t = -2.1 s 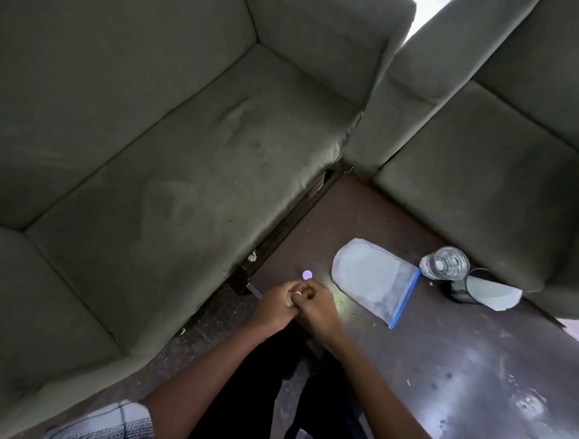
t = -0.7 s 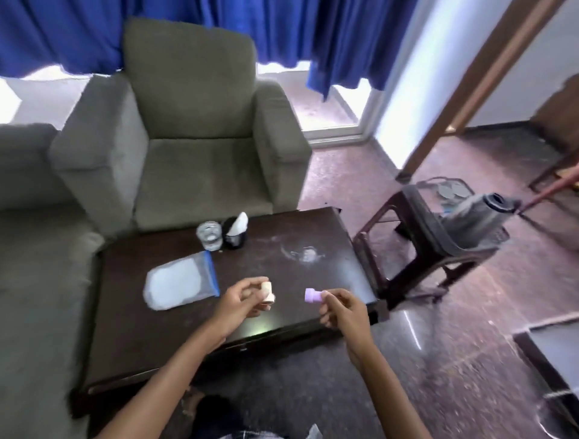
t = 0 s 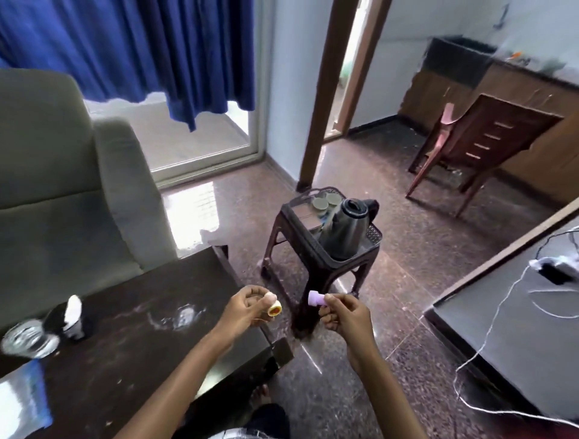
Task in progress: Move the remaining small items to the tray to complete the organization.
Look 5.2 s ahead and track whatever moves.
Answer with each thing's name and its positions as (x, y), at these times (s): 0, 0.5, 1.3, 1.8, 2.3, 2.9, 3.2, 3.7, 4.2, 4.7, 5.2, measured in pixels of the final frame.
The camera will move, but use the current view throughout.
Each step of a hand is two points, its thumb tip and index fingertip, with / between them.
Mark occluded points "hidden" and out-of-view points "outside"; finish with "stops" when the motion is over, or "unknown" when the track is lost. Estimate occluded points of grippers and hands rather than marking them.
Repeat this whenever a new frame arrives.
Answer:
small purple bottle: (317, 299) (366, 198) (337, 210) hidden hidden (332, 215) (332, 215) hidden hidden hidden hidden
small cream bottle: (272, 305) (318, 214) (326, 179) (329, 184) (331, 187) (341, 208) (335, 215) hidden hidden hidden hidden
left hand: (277, 295)/(271, 296) (318, 215)/(316, 207) (330, 182)/(325, 177) (335, 188)/(329, 182) (335, 187)/(328, 184) (335, 188)/(334, 186) (330, 192)/(330, 189) (323, 188)/(325, 181) (269, 262)/(268, 255) (166, 395)/(163, 379) outside
right hand: (325, 298)/(322, 302) (371, 198)/(371, 197) (335, 213)/(340, 211) (331, 219)/(333, 219) (334, 186)/(334, 183) (340, 212)/(344, 208) (335, 218)/(336, 218) (333, 187)/(332, 184) (273, 247)/(274, 247) (179, 355)/(175, 363) (45, 420)/(34, 427)

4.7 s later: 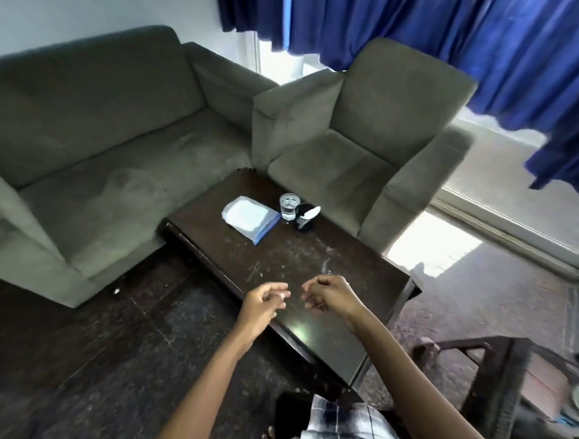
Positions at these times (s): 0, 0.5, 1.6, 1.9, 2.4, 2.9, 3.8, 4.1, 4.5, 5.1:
zip bag with blue seal and white contents: (251, 218) (251, 218) (251, 227) (245, 209) (243, 164) (266, 170) (281, 161) (279, 164) (282, 157) (289, 149)
left hand: (282, 295)/(291, 288) (225, 220)/(231, 216) (207, 175)/(212, 172) (202, 162)/(208, 157) (230, 137)/(250, 129) (250, 134)/(261, 131) (252, 129)/(261, 113) (252, 136)/(254, 124) (260, 119)/(255, 122) (257, 120)/(271, 119)
right hand: (309, 291)/(303, 290) (254, 237)/(251, 234) (253, 222)/(262, 231) (247, 202)/(247, 196) (248, 138)/(251, 125) (296, 115)/(294, 110) (281, 136)/(298, 123) (285, 148)/(291, 131) (293, 130)/(294, 123) (291, 136)/(288, 143)

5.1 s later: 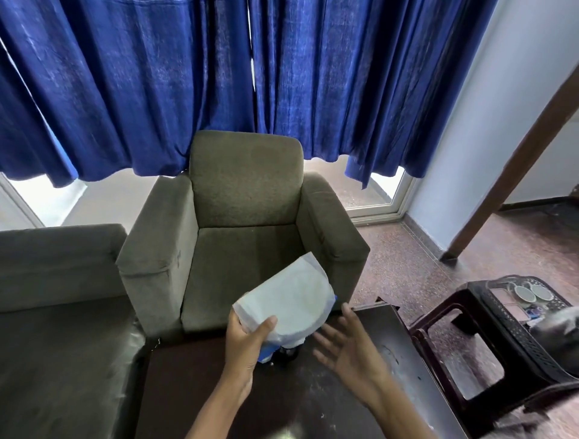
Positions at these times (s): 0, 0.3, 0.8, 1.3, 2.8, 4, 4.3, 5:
zip bag with blue seal and white contents: (287, 306) (311, 319) (379, 350) outside outside outside outside outside
left hand: (280, 320)/(258, 295) (307, 345)/(295, 325) (366, 332)/(369, 333) (559, 405)/(562, 407) outside outside stops
right hand: (338, 307)/(324, 311) (331, 312)/(327, 306) (393, 328)/(399, 322) outside outside outside outside outside

